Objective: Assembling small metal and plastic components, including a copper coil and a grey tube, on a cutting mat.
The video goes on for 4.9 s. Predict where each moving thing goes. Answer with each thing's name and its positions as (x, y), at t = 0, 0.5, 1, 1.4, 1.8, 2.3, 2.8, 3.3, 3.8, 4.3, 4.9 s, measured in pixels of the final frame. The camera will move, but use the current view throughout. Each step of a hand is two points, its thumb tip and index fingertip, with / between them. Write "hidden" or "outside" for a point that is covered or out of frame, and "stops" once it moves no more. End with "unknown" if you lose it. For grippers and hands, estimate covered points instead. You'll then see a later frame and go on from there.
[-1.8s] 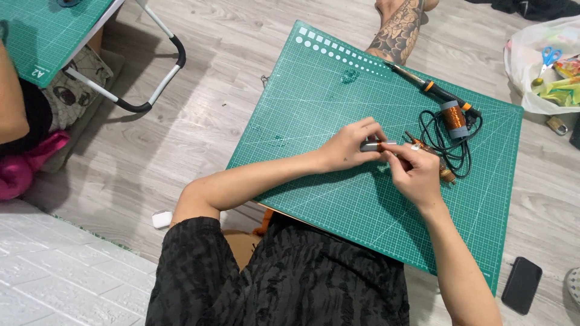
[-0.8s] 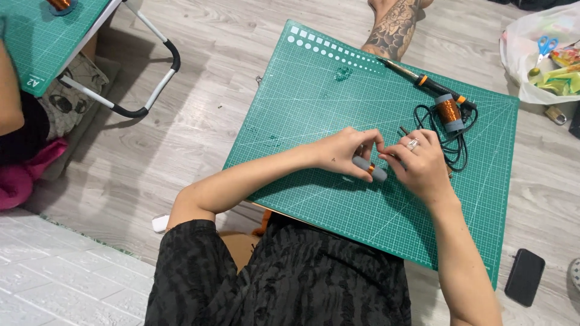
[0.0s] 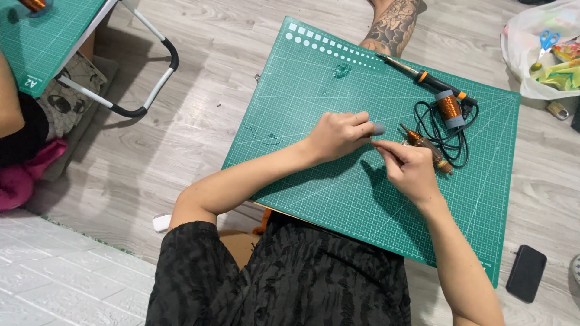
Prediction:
grey tube with copper wire band: (364, 131) (363, 130) (370, 155) (366, 162) (368, 144) (372, 133) (377, 141) (377, 157) (369, 153) (373, 128) (379, 148)
brown bobbin with copper wire: (429, 151) (429, 151) (429, 151) (429, 151) (429, 151) (429, 151) (429, 151) (429, 151) (438, 160) stops
left hand: (371, 137)/(366, 133) (368, 145)/(369, 121) (371, 166)/(379, 151) (366, 170)/(372, 154) (369, 151)/(375, 142) (377, 135)/(381, 122) (381, 147)/(383, 133) (378, 163)/(384, 149) (370, 158)/(373, 148) (378, 132)/(376, 129) (381, 153)/(389, 139)
right hand: (381, 148)/(374, 144) (382, 150)/(371, 147) (386, 146)/(380, 144) (382, 149)/(383, 151) (380, 149)/(379, 150) (380, 148)/(375, 148) (392, 143)/(390, 144) (393, 145)/(384, 141) (382, 147)/(383, 149) (382, 149)/(379, 147) (392, 141)/(390, 141)

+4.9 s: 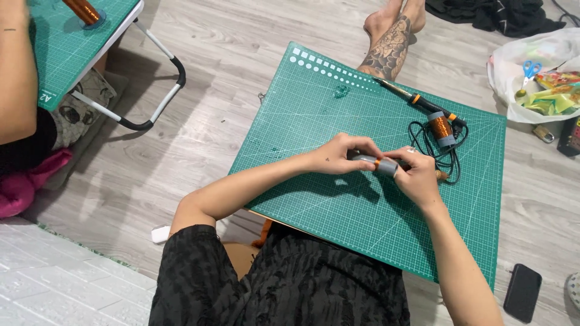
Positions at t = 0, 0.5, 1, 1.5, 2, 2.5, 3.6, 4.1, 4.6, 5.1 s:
grey tube with copper wire band: (373, 163) (361, 157) (368, 146) (369, 141) (370, 156) (357, 172) (369, 148) (358, 172) (366, 149) (368, 154)
brown bobbin with copper wire: (428, 172) (423, 173) (425, 170) (420, 165) (418, 164) stops
left hand: (375, 168)/(382, 155) (360, 163)/(371, 152) (374, 151)/(380, 138) (375, 147)/(379, 133) (372, 161)/(377, 147) (358, 177)/(366, 163) (370, 147)/(382, 137) (360, 179)/(372, 163) (367, 154)/(373, 144) (370, 158)/(377, 148)
right hand: (386, 157)/(384, 157) (380, 161)/(379, 159) (382, 159)/(378, 161) (376, 159)/(373, 167) (378, 160)/(379, 167) (372, 165)/(369, 165) (383, 160)/(375, 158) (375, 161)/(373, 161) (371, 163)/(369, 164) (372, 163)/(372, 167)

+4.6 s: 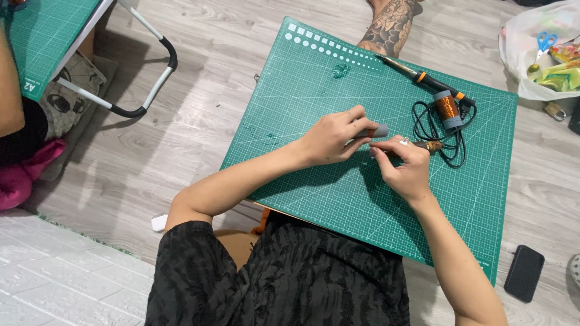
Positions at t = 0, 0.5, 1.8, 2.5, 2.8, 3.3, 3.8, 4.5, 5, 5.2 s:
grey tube with copper wire band: (367, 132) (370, 137) (358, 154) (359, 137) (360, 137) (364, 135) (369, 166) (362, 161) (356, 150) (355, 145)
brown bobbin with copper wire: (418, 147) (419, 147) (414, 149) (411, 148) (412, 147) (412, 147) (412, 147) (411, 147) (407, 148) (406, 147)
left hand: (369, 137)/(375, 126) (372, 142)/(379, 130) (350, 160)/(364, 141) (359, 145)/(363, 131) (362, 144)/(368, 130) (370, 141)/(367, 126) (371, 174)/(373, 162) (365, 169)/(367, 158) (353, 154)/(358, 148) (350, 145)/(358, 144)
right hand: (372, 147)/(371, 147) (374, 147)/(374, 150) (372, 149)/(386, 143) (369, 150)/(385, 153) (369, 150)/(387, 157) (371, 150)/(389, 157) (380, 142)/(380, 137) (380, 143)/(384, 142) (377, 146)/(372, 146) (371, 151)/(369, 148)

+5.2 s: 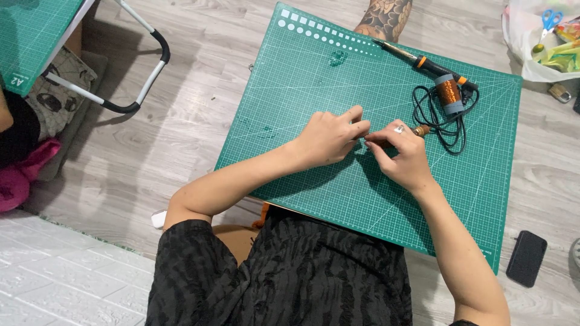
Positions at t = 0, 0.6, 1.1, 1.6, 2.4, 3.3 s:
grey tube with copper wire band: (353, 136) (366, 129) (365, 125) (367, 131) (367, 135) (365, 124)
left hand: (349, 135)/(356, 135) (372, 133)/(375, 130) (373, 132)/(372, 115) (374, 137)/(376, 122) (372, 140)/(376, 129) (370, 131)/(373, 113)
right hand: (370, 141)/(368, 139) (373, 136)/(372, 137) (369, 137)/(370, 135) (374, 131)/(374, 132) (375, 135)/(376, 131) (370, 130)/(378, 135)

